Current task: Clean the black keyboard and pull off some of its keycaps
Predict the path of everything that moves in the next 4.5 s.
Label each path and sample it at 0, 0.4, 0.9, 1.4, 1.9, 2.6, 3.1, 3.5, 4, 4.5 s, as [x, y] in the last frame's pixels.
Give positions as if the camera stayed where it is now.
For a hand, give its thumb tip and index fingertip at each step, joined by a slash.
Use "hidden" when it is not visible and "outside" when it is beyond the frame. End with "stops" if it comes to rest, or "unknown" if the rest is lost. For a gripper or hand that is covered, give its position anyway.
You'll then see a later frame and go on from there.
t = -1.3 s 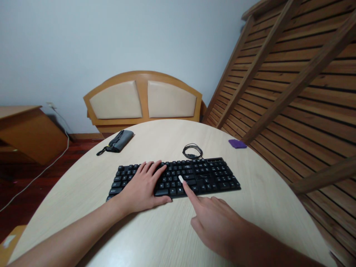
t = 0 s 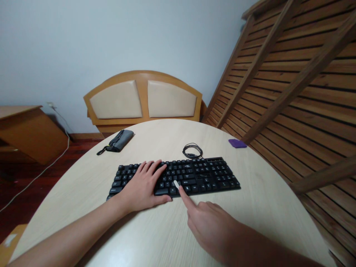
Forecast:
white cleaning brush: [180, 190] [179, 190] [175, 192] [173, 193] [175, 188] [179, 184] [178, 185] [178, 180] [183, 185] [182, 181]
right hand: [200, 224]/[185, 209] [193, 226]/[179, 195] [193, 226]/[176, 196] [187, 231]/[174, 196] [183, 214]/[174, 188] [184, 196]/[176, 179] [187, 198]/[177, 185] [187, 191]/[177, 179] [193, 195]/[182, 185] [195, 192]/[183, 180]

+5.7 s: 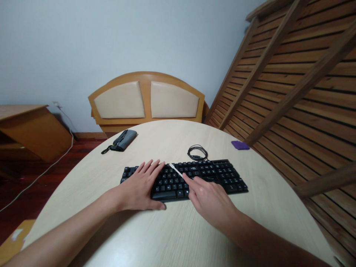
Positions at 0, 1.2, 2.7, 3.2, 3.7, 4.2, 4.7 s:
white cleaning brush: [181, 175] [180, 173] [193, 198] [188, 198] [185, 193] [183, 187] [180, 181]
left hand: [165, 207]/[166, 163] [158, 209]/[162, 163] stops
right hand: [193, 188]/[183, 175] [190, 187]/[182, 172] [207, 221]/[195, 204] [204, 223]/[191, 206] [202, 213]/[188, 197] [202, 209]/[185, 190] [198, 200]/[183, 183]

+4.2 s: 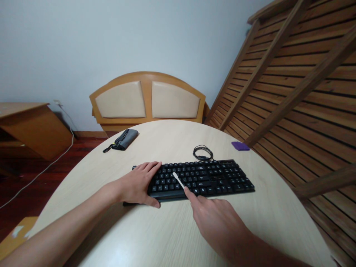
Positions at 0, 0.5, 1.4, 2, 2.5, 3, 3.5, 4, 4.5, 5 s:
white cleaning brush: [183, 186] [181, 180] [175, 172] [169, 172] [173, 181] [178, 193] [187, 199] [182, 211] [186, 207] [176, 193]
right hand: [202, 208]/[185, 189] [198, 199]/[184, 182] [183, 183]/[177, 171] [177, 184]/[171, 170] [185, 198]/[176, 181] [195, 215]/[182, 194] [208, 222]/[192, 203] [209, 229]/[189, 214] [206, 223]/[190, 209] [192, 211]/[180, 194]

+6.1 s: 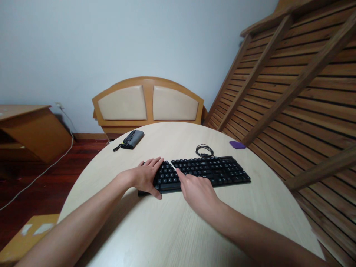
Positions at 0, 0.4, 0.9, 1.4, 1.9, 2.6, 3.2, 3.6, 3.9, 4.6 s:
white cleaning brush: [175, 169] [170, 165] [168, 164] [169, 174] [175, 182] [175, 190] [163, 180] [158, 170] [162, 182] [149, 176]
left hand: [161, 200]/[165, 159] [158, 200]/[161, 158] [157, 200]/[160, 159] [157, 199]/[160, 158] [156, 200]/[160, 158] [153, 199]/[155, 159] [146, 199]/[149, 157] [146, 199]/[150, 158] [143, 199]/[147, 159] [141, 200]/[147, 158]
right hand: [185, 181]/[178, 169] [178, 174]/[173, 165] [175, 174]/[171, 165] [180, 189]/[172, 175] [191, 201]/[178, 185] [193, 210]/[179, 192] [178, 194]/[168, 179] [169, 180]/[163, 170] [176, 198]/[166, 182] [163, 190]/[154, 176]

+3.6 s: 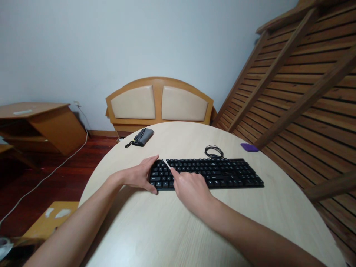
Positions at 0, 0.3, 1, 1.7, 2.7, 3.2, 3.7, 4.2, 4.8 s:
black keyboard: [204, 173] [204, 173] [204, 174] [203, 174] [203, 176] [205, 178] [206, 182] [203, 182] [207, 183]
white cleaning brush: [170, 168] [173, 179] [161, 173] [168, 187] [255, 152] [255, 152] [254, 148] [257, 156] [257, 156]
black wire keycap puller: hidden hidden hidden hidden hidden hidden [142, 134] [140, 137] [150, 140]
left hand: [156, 194]/[159, 155] [153, 195]/[157, 156] [151, 195]/[157, 156] [152, 195]/[157, 156] [161, 188]/[165, 154] [159, 190]/[167, 154] [154, 148]/[152, 141] [141, 139]/[140, 138] [154, 136]/[152, 138]
right hand: [178, 178]/[172, 168] [185, 197]/[175, 180] [172, 187]/[164, 173] [181, 200]/[171, 187] [258, 154]/[258, 155] [258, 157]/[258, 158] [253, 152]/[252, 151] [213, 188]/[205, 168] [219, 196]/[204, 169]

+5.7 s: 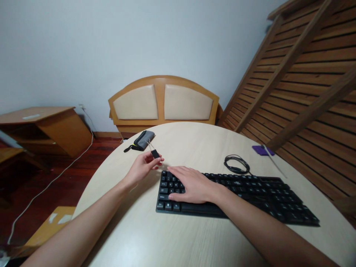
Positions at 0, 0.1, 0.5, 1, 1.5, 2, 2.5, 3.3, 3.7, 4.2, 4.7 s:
black keyboard: [227, 197] [230, 199] [234, 202] stops
black wire keycap puller: [155, 154] [156, 154] [155, 159] [156, 158] [161, 159] [159, 157] [155, 158] [153, 158] [154, 158] [155, 160] [154, 162]
left hand: [165, 159]/[161, 158] [166, 160]/[163, 160] [165, 162]/[163, 163] [164, 163]/[164, 165] [165, 165]/[165, 167] [165, 163]/[164, 166] [164, 161]/[159, 165] [164, 159]/[159, 160] [164, 160]/[159, 162] [164, 163]/[161, 163] [163, 161]/[161, 170]
right hand: [168, 200]/[166, 170] [169, 202]/[166, 172] [167, 200]/[165, 173] [170, 186]/[165, 172] [170, 185]/[166, 175] [170, 186]/[166, 174] [170, 185]/[165, 175] [165, 176]/[163, 174] stops

